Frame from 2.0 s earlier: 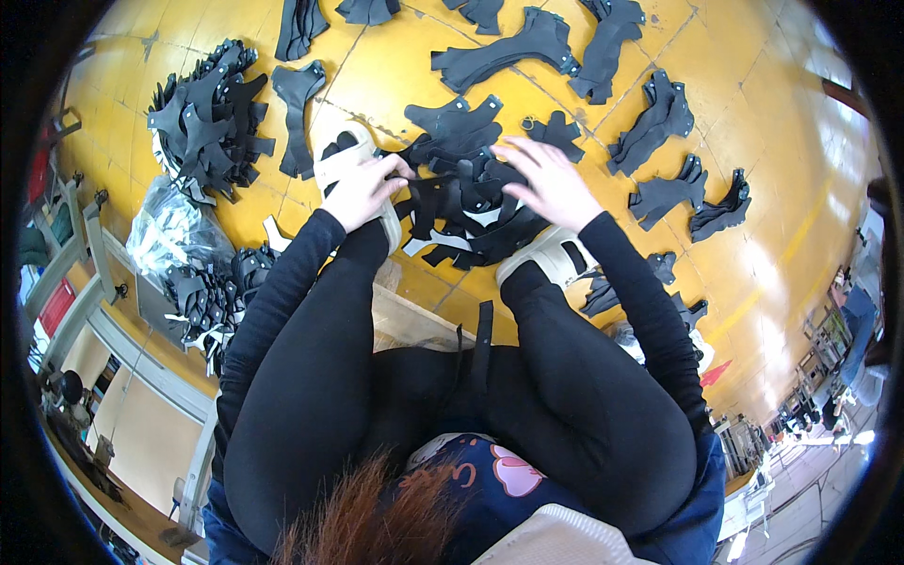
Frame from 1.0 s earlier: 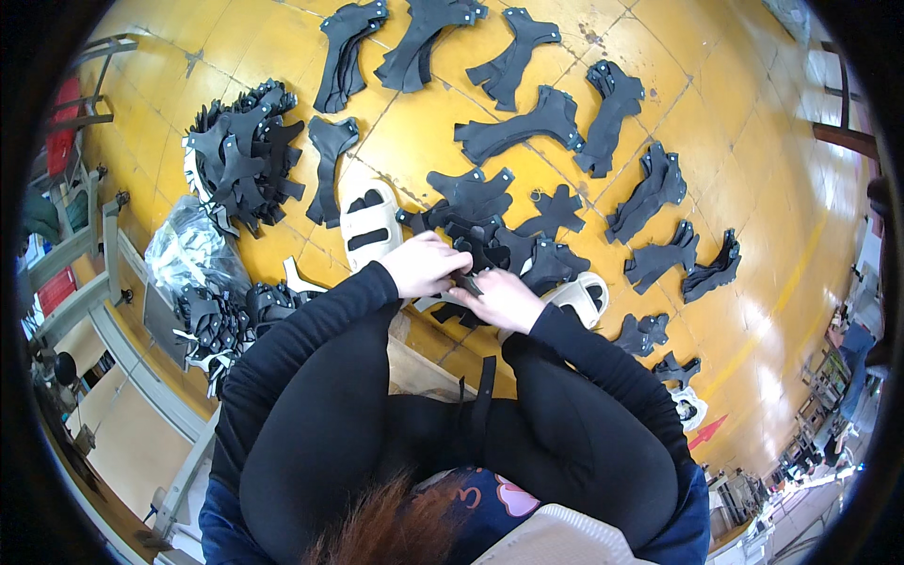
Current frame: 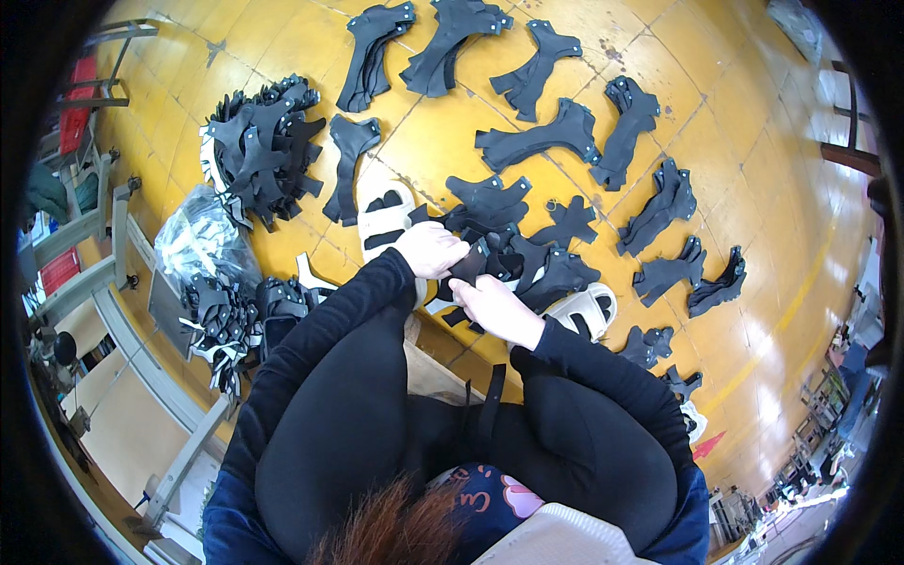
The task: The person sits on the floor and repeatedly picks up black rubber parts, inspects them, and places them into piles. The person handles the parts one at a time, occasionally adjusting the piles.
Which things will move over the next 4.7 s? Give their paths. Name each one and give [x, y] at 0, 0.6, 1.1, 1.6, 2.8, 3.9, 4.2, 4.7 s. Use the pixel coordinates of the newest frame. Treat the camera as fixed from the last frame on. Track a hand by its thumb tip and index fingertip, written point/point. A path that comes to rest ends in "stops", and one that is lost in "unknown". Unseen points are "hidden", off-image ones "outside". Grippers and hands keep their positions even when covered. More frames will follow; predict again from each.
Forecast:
black Y-shaped rubber part: [470, 263] [463, 270] [460, 268] [478, 241] [423, 149] stops
left hand: [447, 269]/[453, 255] [443, 264]/[455, 252] [450, 251]/[440, 251] [441, 254]/[439, 234] [413, 202]/[410, 190] [414, 232]/[418, 204] stops
right hand: [452, 283]/[466, 306] [456, 289]/[468, 317] [452, 294]/[465, 315] [477, 263]/[474, 282] [545, 215]/[544, 210] [536, 221]/[535, 193] [539, 213]/[541, 182] [529, 207]/[521, 178]

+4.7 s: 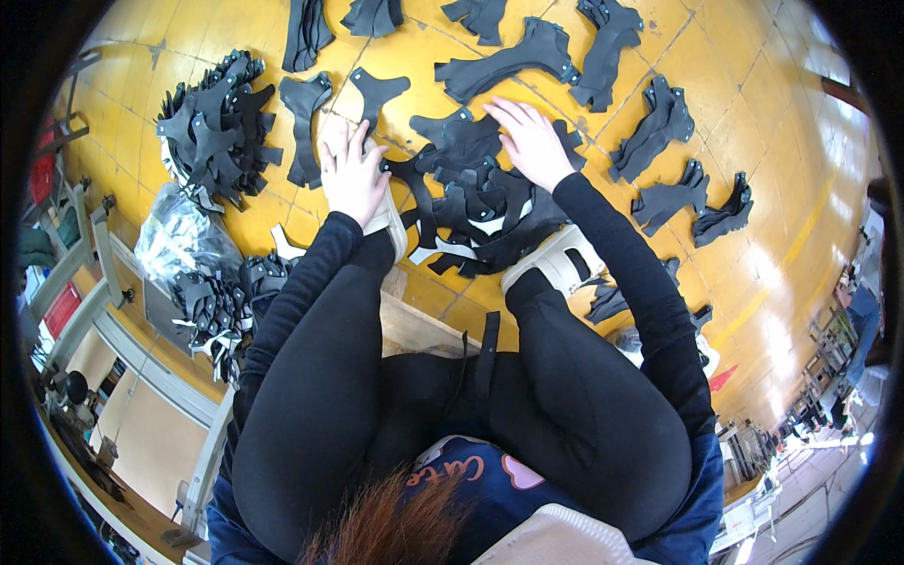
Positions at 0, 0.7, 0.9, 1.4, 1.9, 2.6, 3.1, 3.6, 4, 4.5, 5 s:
long black rubber part: hidden [452, 161] [449, 175] [439, 193] [513, 61] [510, 67] stops
curved black rubber part: hidden hidden hidden hidden hidden hidden hidden [450, 163] [464, 185] [465, 194] [469, 172]
left hand: [383, 176]/[384, 150] [389, 171]/[391, 139] [425, 207]/[441, 180] [431, 243]/[453, 227] [411, 184]/[424, 168] [418, 192]/[430, 176] [417, 200]/[444, 190] [415, 191]/[441, 178] [419, 206]/[458, 197] [421, 212]/[465, 206] [461, 218]/[469, 196]
right hand: [506, 137]/[492, 107] [492, 158]/[493, 151] [475, 184]/[471, 177] [457, 203]/[451, 194] [560, 59]/[557, 51] [478, 157]/[449, 136] [477, 166]/[453, 146] [480, 177]/[470, 167] [494, 193]/[480, 183] [489, 192]/[481, 184] [494, 165]/[488, 159]

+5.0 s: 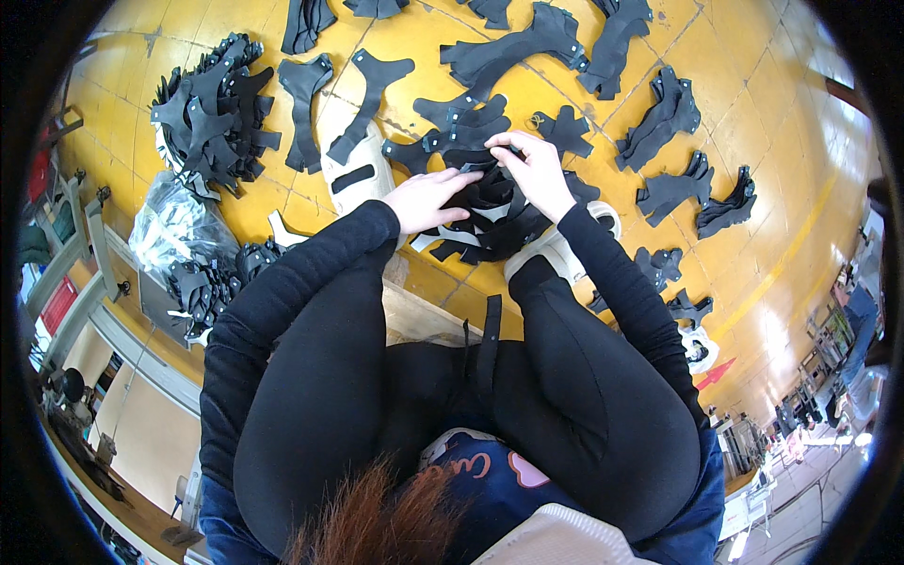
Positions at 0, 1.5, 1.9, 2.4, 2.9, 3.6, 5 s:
curved black rubber part: [472, 157] [731, 210] stops
branched black rubber part: hidden hidden hidden hidden hidden [459, 148] [529, 96]
left hand: [463, 204]/[471, 181] [376, 143]/[384, 130] [407, 141]/[402, 123] [413, 151]/[413, 130] [416, 139]/[416, 132] [447, 138]/[443, 135] [468, 191]/[462, 181]
right hand: [498, 151]/[492, 144] [738, 219]/[750, 216] [595, 167]/[592, 154] [471, 149]/[460, 129] [486, 146]/[475, 125] [518, 136]/[517, 107] [551, 106]/[546, 78]

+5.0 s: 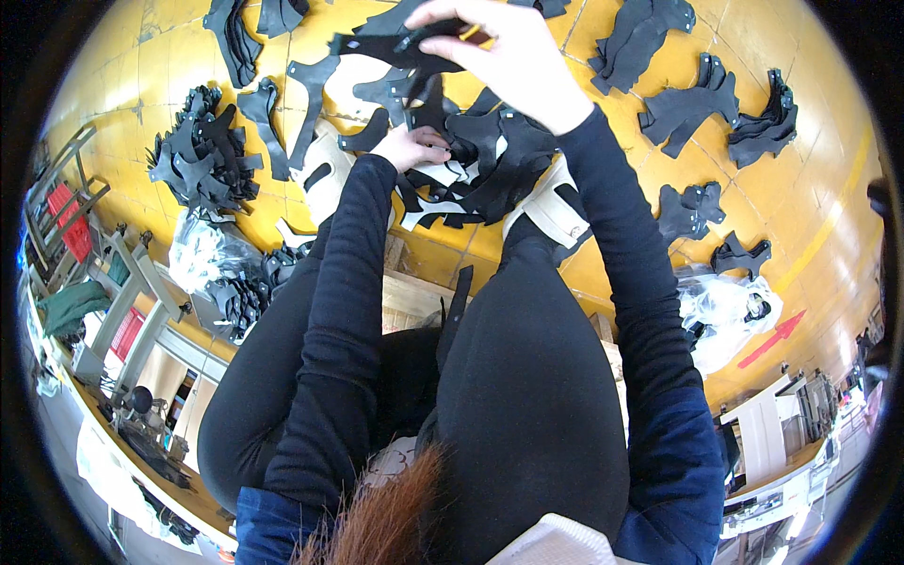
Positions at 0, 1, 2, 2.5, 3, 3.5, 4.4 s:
curved black rubber part: hidden hidden [452, 93] [686, 46] [778, 174] [769, 132] [769, 132]
long black rubber part: hidden hidden hidden hidden hidden [436, 126] [401, 43]
left hand: [446, 157]/[444, 146] [444, 128]/[440, 125] [411, 101]/[434, 107] [382, 89]/[415, 107] [401, 95]/[422, 102] [428, 135]/[426, 103] [439, 129]/[450, 120]
right hand: [435, 47]/[416, 20] [485, 8]/outside [472, 85]/[470, 76] [708, 76]/[716, 65] [797, 177]/[799, 180] [638, 61]/[639, 37] [432, 17]/[432, 6]

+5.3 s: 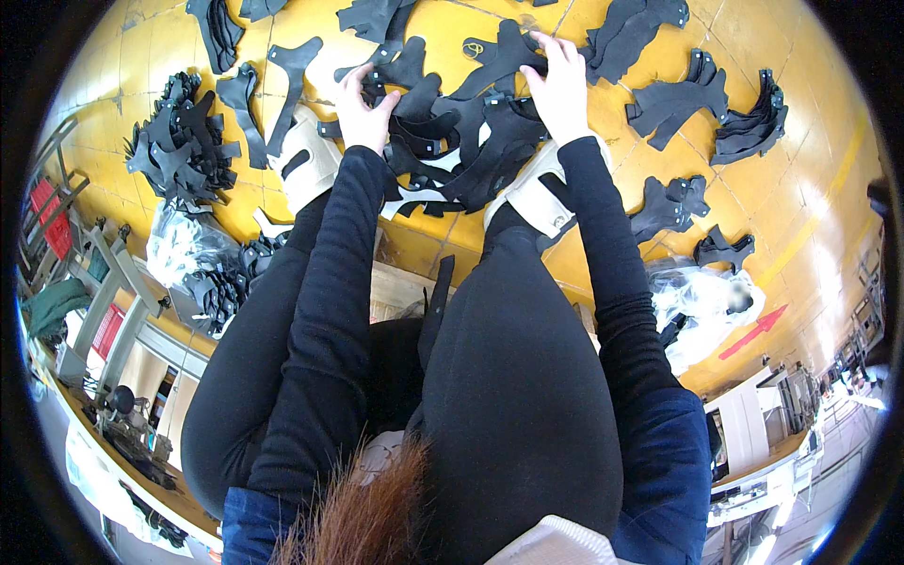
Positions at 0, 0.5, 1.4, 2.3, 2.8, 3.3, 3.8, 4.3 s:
left hand: [397, 94]/[375, 69] [393, 94]/[376, 72] [361, 76]/[362, 66] [304, 76]/[305, 68] [367, 79]/[367, 64] [378, 91]/[371, 66] [370, 86]/[366, 67] [425, 88]/[428, 74]
right hand: [527, 68]/[535, 35] [546, 71]/[545, 43] [547, 82]/[553, 76] [452, 142]/[450, 134] [425, 159]/[423, 149] [399, 198]/[387, 193] [449, 147]/[445, 138] [538, 139]/[532, 128]

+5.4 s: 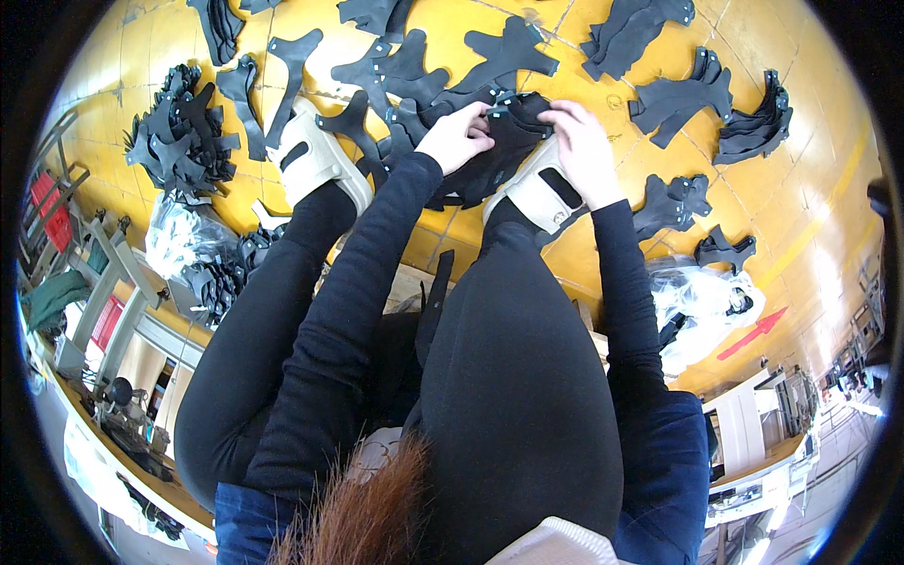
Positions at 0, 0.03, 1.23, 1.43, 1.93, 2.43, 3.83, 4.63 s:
wide branched black rubber part: [508, 136] [509, 134] [505, 128] [505, 128] [504, 140] [504, 138] [503, 130] outside
left hand: [489, 140]/[490, 117] [489, 138]/[488, 115] [488, 139]/[478, 128] [486, 138]/[482, 128] [488, 151]/[487, 137] [493, 148]/[489, 137] [485, 131]/[486, 129] [417, 16]/[423, 14]
right hand: [556, 129]/[545, 120] [562, 124]/[551, 113] [536, 122]/[531, 113] [532, 124]/[526, 118] [544, 124]/[542, 114] [535, 126]/[534, 119] [536, 110]/[533, 99] [573, 93]/[582, 65]

